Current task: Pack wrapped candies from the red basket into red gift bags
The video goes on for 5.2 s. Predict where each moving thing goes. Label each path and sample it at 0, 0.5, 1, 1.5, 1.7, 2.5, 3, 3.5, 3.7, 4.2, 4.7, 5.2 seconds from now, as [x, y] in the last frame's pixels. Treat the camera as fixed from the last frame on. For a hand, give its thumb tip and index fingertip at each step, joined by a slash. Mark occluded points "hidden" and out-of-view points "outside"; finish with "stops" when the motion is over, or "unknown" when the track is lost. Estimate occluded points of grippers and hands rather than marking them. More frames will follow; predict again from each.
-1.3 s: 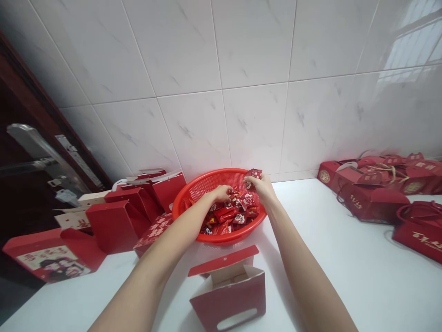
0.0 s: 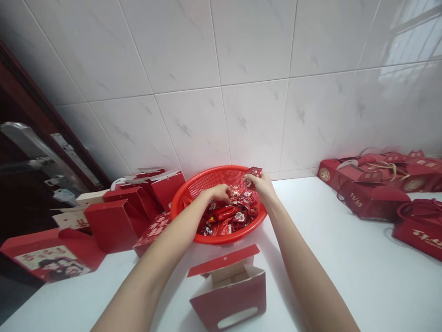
left hand: [230, 206]/[231, 199] [236, 187]/[236, 183] [232, 183]/[233, 181] [216, 205]/[213, 198] [219, 203]/[216, 198] [219, 214]/[218, 206] [232, 192]/[224, 188] [232, 209]/[234, 199] [230, 199]/[237, 190] [230, 183]/[239, 176] [231, 181]/[237, 168] [234, 176]/[234, 172]

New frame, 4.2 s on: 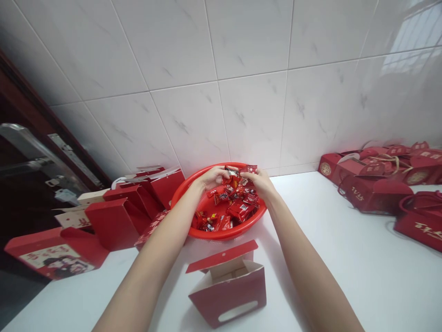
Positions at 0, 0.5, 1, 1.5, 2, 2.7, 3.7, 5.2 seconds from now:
left hand: [229, 179]/[238, 172] [230, 177]/[236, 165] [233, 172]/[233, 168] [215, 191]/[220, 188] [214, 193]/[219, 187] [228, 231]/[229, 218] [242, 219]/[253, 203] [230, 198]/[238, 195]

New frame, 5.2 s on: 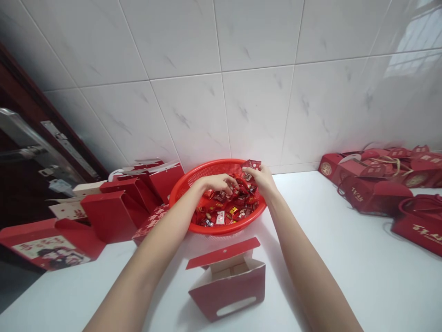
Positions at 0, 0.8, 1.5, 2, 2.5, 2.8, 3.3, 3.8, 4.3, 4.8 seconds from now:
left hand: [230, 195]/[238, 192] [230, 180]/[238, 179] [224, 208]/[226, 206] [239, 227]/[229, 214] [243, 218]/[241, 210] [238, 199]/[236, 199] [238, 183]/[238, 188] [242, 170]/[238, 177] [236, 181]/[238, 182] [238, 191]/[247, 191]

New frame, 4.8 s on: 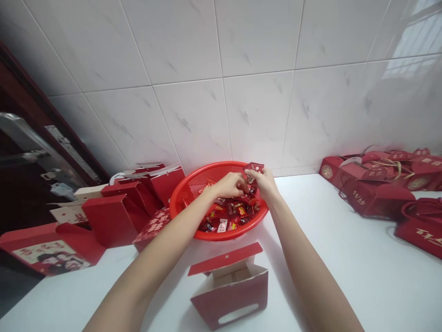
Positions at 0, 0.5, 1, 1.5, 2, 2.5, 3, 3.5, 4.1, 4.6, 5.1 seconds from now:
left hand: [239, 194]/[248, 195] [241, 211]/[243, 208] [243, 173]/[238, 170] [240, 190]/[246, 191] [228, 198]/[235, 197] [239, 204]/[245, 195] [240, 182]/[233, 183] [245, 178]/[237, 178] [243, 184]/[236, 177] [246, 178]/[241, 175] [243, 177]/[237, 169]

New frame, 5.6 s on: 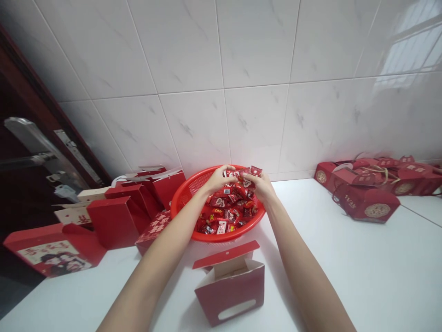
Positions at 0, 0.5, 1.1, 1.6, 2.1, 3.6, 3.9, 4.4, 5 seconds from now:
red gift bag with oval window: [231, 285] [231, 285] [235, 281] [235, 274] [242, 281] [244, 295] stops
handful of red wrapped candies: [249, 176] [253, 170] [279, 186] [274, 227] [271, 245] [250, 311] [250, 311] [238, 297] [245, 309]
left hand: [239, 180]/[235, 171] [236, 168]/[231, 160] [218, 292]/[236, 279] [213, 255]/[237, 268] [241, 305]/[243, 242] outside/[240, 321] outside/[237, 317] outside/[242, 303] outside/[248, 286]
right hand: [241, 173]/[243, 172] [248, 167]/[252, 167] [272, 190]/[269, 186] [272, 255]/[276, 225] [269, 268]/[261, 240] outside/[245, 326] outside/[257, 315] [230, 301]/[250, 296] [242, 316]/[232, 317]

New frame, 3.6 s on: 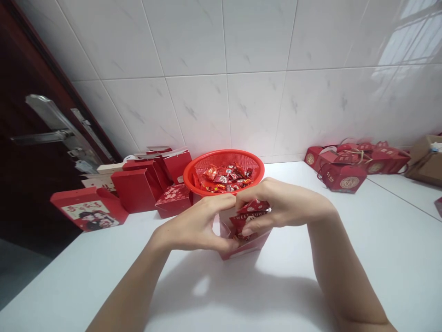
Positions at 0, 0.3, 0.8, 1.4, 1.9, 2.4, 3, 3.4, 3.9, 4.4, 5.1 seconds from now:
red gift bag with oval window: [242, 234] [242, 235] [243, 233] [242, 233] [241, 235] [238, 232] [239, 232] [243, 225] [248, 222] [250, 221] [377, 195]
handful of red wrapped candies: [249, 218] [249, 216] [242, 205] [245, 223] [243, 226] hidden hidden hidden hidden hidden hidden
left hand: [237, 241]/[241, 230] [237, 240]/[239, 229] [238, 241]/[243, 222] [235, 239]/[247, 215] [234, 235]/[248, 215] [231, 221]/[240, 197] [230, 219]/[235, 181] [230, 207]/[236, 202] [237, 207]/[234, 211] [239, 204]/[231, 207] [252, 205]/[253, 205]
right hand: [243, 234]/[245, 225] [232, 228]/[252, 222] [238, 205]/[249, 205] [243, 225]/[236, 228] [243, 227]/[240, 231] [250, 192]/[247, 186] [249, 209]/[245, 206] [254, 205]/[251, 203] [261, 199]/[255, 198] [259, 203]/[255, 201] [404, 186]/[408, 190]

